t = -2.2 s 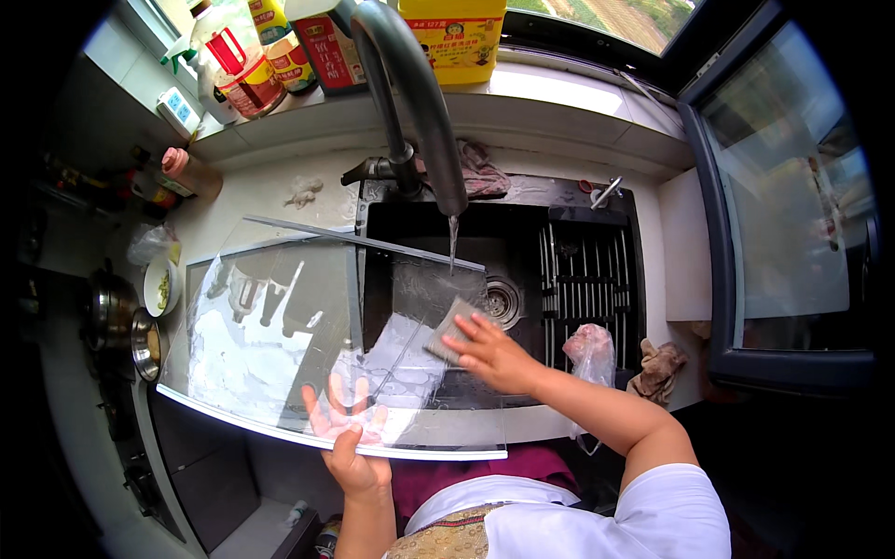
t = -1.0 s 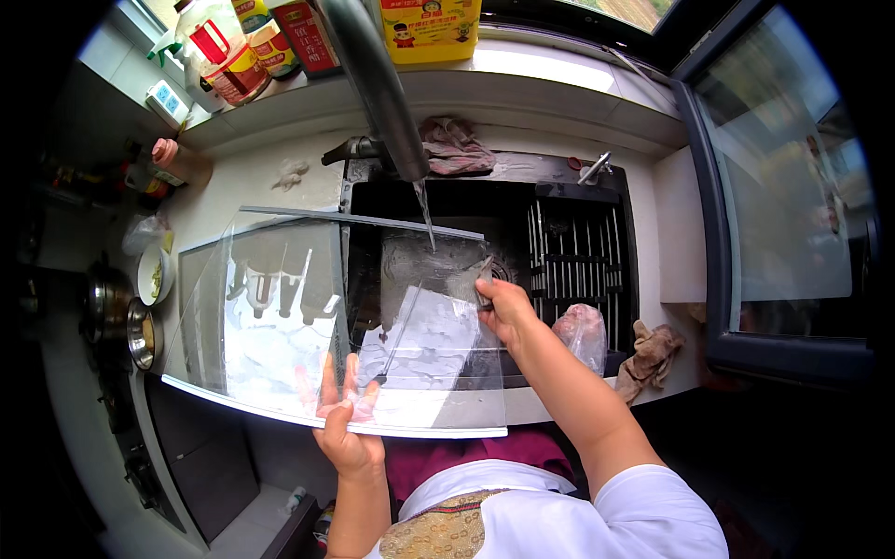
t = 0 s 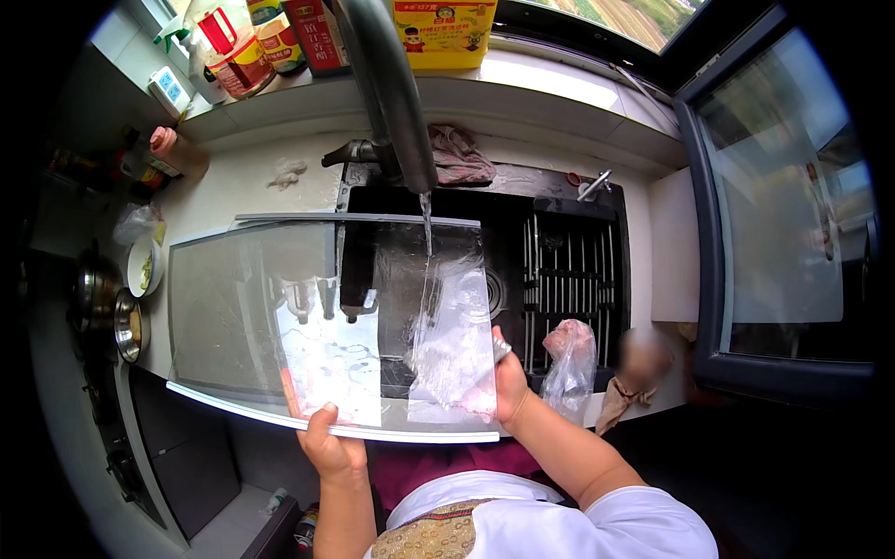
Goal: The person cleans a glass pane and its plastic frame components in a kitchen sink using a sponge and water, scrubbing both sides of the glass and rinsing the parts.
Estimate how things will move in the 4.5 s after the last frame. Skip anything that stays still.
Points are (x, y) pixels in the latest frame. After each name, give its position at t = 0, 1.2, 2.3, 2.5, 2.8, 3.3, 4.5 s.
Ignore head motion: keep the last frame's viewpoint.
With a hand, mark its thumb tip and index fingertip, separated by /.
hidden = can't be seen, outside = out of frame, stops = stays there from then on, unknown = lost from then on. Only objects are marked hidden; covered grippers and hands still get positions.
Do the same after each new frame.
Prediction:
gray scouring sponge: (487, 352) (475, 260) (465, 264) (405, 299) (427, 261) (443, 279) (329, 266)
left hand: (336, 410)/(291, 367) (345, 415)/(298, 377) (347, 410)/(302, 375) (346, 414)/(303, 378) (343, 419)/(301, 384) (342, 424)/(299, 389) (354, 425)/(309, 389)
right hand: (490, 324)/(443, 328) (506, 262)/(468, 246) (500, 264)/(461, 251) (429, 276)/(394, 276) (455, 266)/(424, 264) (474, 276)/(445, 265) (325, 275)/(325, 241)

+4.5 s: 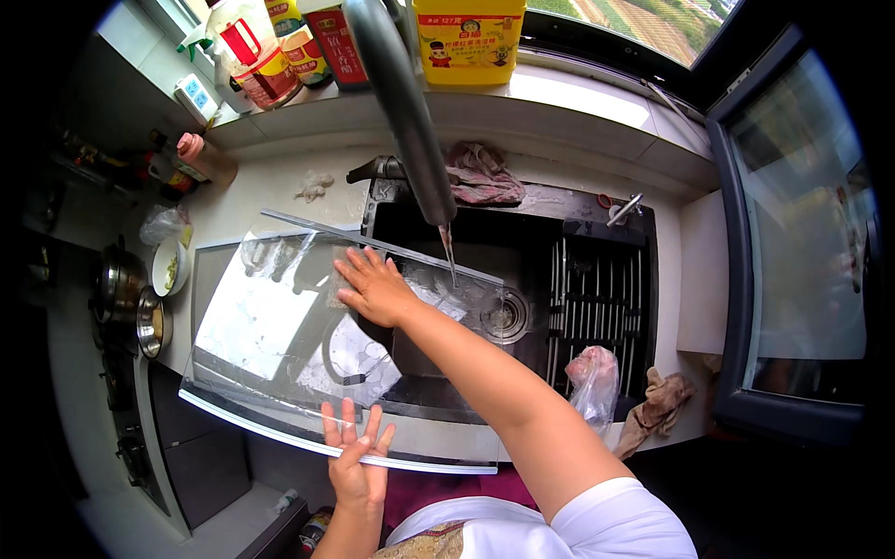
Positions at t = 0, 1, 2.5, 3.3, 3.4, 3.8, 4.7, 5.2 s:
glass shelf pane with plastic edge strips: (352, 344) (352, 346) (382, 345) (380, 338) (386, 338) (374, 339) (266, 357) (220, 358)
gray scouring sponge: (352, 282) (431, 283) (501, 392) (441, 421) (398, 425) (524, 401) (453, 306) (378, 207)
left hand: (367, 442)/(326, 403) (375, 445)/(337, 398) (374, 428)/(343, 390) (353, 407)/(358, 385) (354, 406)/(364, 382) (351, 408)/(355, 384) (270, 469)/(244, 421) (215, 466)/(191, 426)
right hand: (348, 291)/(349, 257) (406, 301)/(418, 271) (483, 419)/(503, 382) (450, 458)/(433, 437) (418, 458)/(399, 438) (532, 426)/(527, 412) (439, 289)/(432, 301) (386, 217)/(382, 198)

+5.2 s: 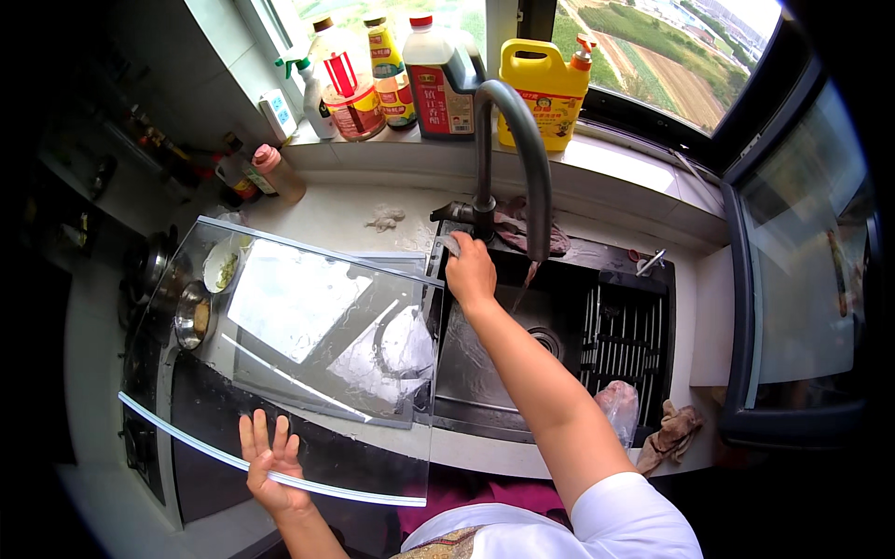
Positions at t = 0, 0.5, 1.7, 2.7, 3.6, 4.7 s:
glass shelf pane with plastic edge strips: (291, 355) (302, 347) (272, 243) (404, 370) (420, 382) (404, 383)
gray scouring sponge: (450, 245) (431, 244) (454, 302) (534, 418) (480, 439) (480, 356)
left hand: (268, 454)/(245, 414) (284, 436)/(268, 397) (247, 364)/(257, 360) (284, 430)/(344, 331) (397, 448)/(364, 394) (382, 472)/(358, 418)
right hand: (456, 254)/(453, 237) (442, 244)/(434, 232) (434, 290)/(461, 286) (523, 420)/(542, 420) (476, 466)/(486, 441) (469, 377)/(468, 367)

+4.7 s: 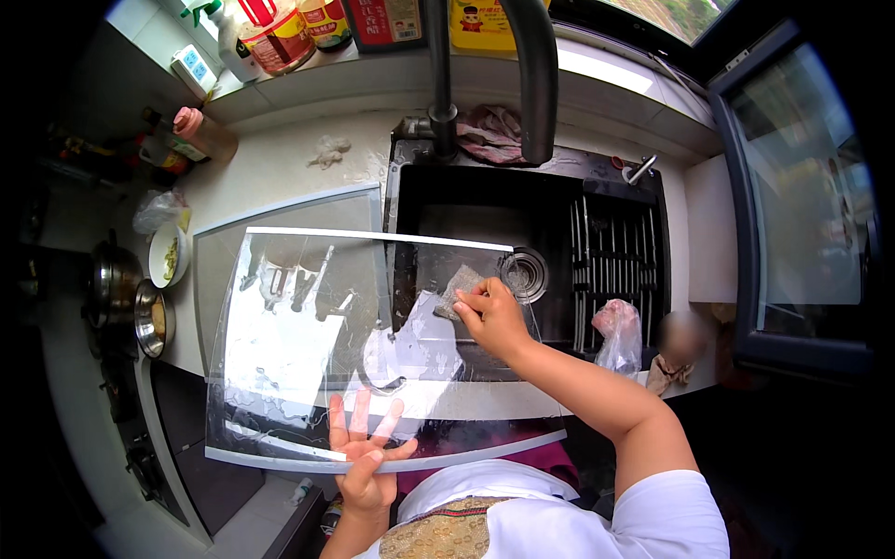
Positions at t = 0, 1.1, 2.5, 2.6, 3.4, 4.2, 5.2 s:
glass shelf pane with plastic edge strips: (380, 342) (383, 342) (397, 324) (396, 324) (405, 317) (403, 315) (400, 312)
gray scouring sponge: (461, 292) (495, 286) (493, 307) (491, 308) (418, 314) (424, 286) (436, 218)
left hand: (380, 456)/(338, 394) (367, 456)/(329, 393) (362, 410)/(367, 407) (363, 409)/(368, 409) (372, 399)/(388, 418) (380, 403)/(374, 425) (413, 382)/(393, 318)
right hand: (454, 319)/(450, 307) (485, 309)/(486, 297) (485, 329)/(488, 316) (483, 330)/(486, 317) (409, 343)/(400, 320) (424, 314)/(421, 287) (414, 226)/(427, 210)

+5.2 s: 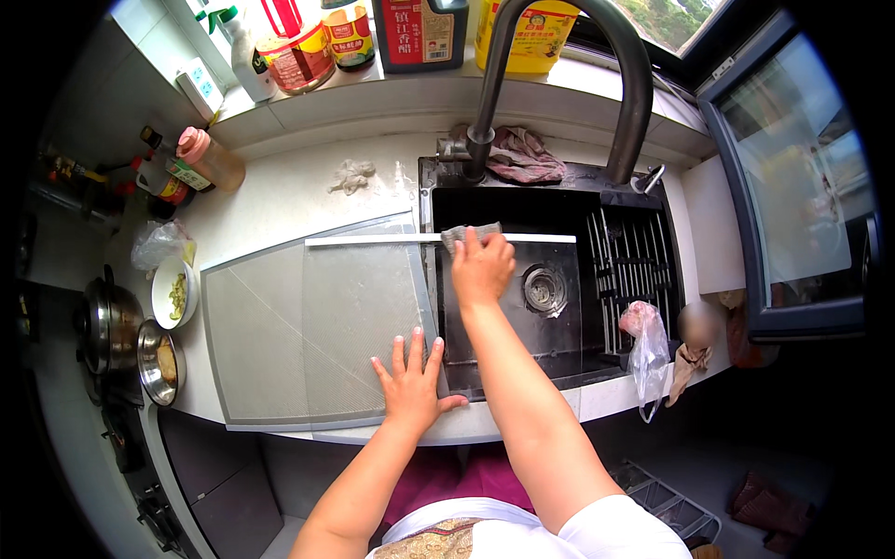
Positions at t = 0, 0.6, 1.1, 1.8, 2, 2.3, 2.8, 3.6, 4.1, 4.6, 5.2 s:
gray scouring sponge: (471, 239) (534, 258) (486, 279) (371, 260) (437, 248) (333, 284) (354, 257) (327, 283) (310, 329) (316, 322) (507, 237)
left hand: (463, 404)/(437, 343) (465, 404)/(436, 341) (464, 402)/(437, 340) (413, 391)/(369, 338) stops
right hand: (449, 248)/(461, 231) (518, 267)/(530, 253) (475, 299)/(481, 279) (370, 277)/(366, 251) (419, 263)/(427, 240) (337, 300)/(328, 276) (346, 274)/(348, 248) (324, 292)/(319, 269) (313, 341)/(304, 317) (319, 331)/(310, 312) (500, 236)/(502, 228)

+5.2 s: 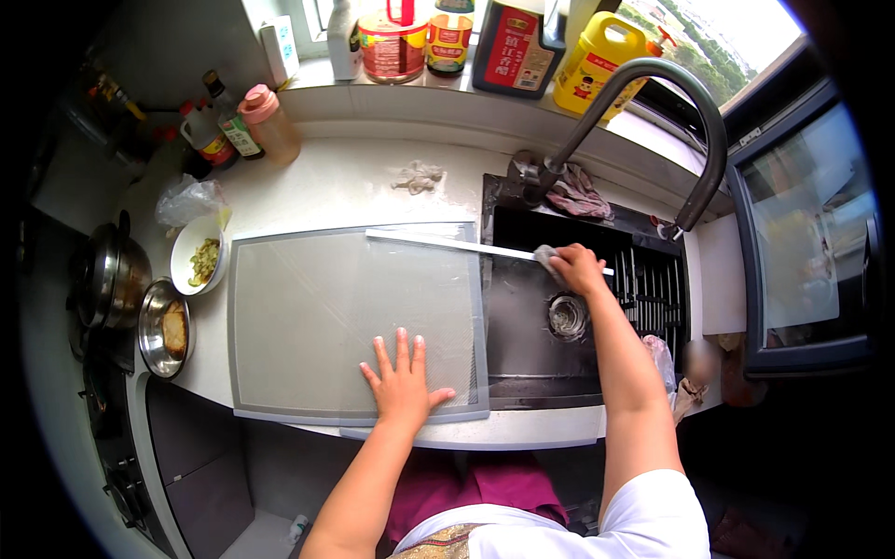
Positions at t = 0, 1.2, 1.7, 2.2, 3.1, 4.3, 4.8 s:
gray scouring sponge: (551, 263) (574, 308) (593, 288) (583, 312) (588, 298) (582, 313) (597, 382)
right hand: (546, 261)/(547, 254) (553, 323)/(562, 305) (580, 303)/(593, 284) (584, 310)/(598, 297) (586, 290)/(580, 294) (580, 300)/(574, 308) (588, 382)/(584, 376)

